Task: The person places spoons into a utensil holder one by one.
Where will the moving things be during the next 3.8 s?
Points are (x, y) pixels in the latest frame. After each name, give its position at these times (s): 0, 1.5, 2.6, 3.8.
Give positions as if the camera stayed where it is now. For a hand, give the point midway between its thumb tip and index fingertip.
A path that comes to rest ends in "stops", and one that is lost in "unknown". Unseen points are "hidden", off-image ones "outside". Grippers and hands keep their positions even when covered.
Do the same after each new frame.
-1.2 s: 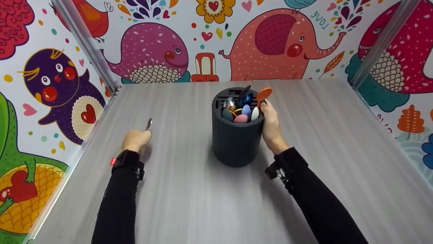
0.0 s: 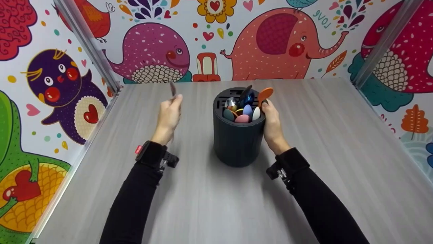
silver metal spoon: (173, 90) (208, 59) hidden (219, 108)
left hand: (178, 106) (219, 77) (235, 79) (209, 83)
right hand: (259, 106) (259, 106) (259, 107) (266, 99)

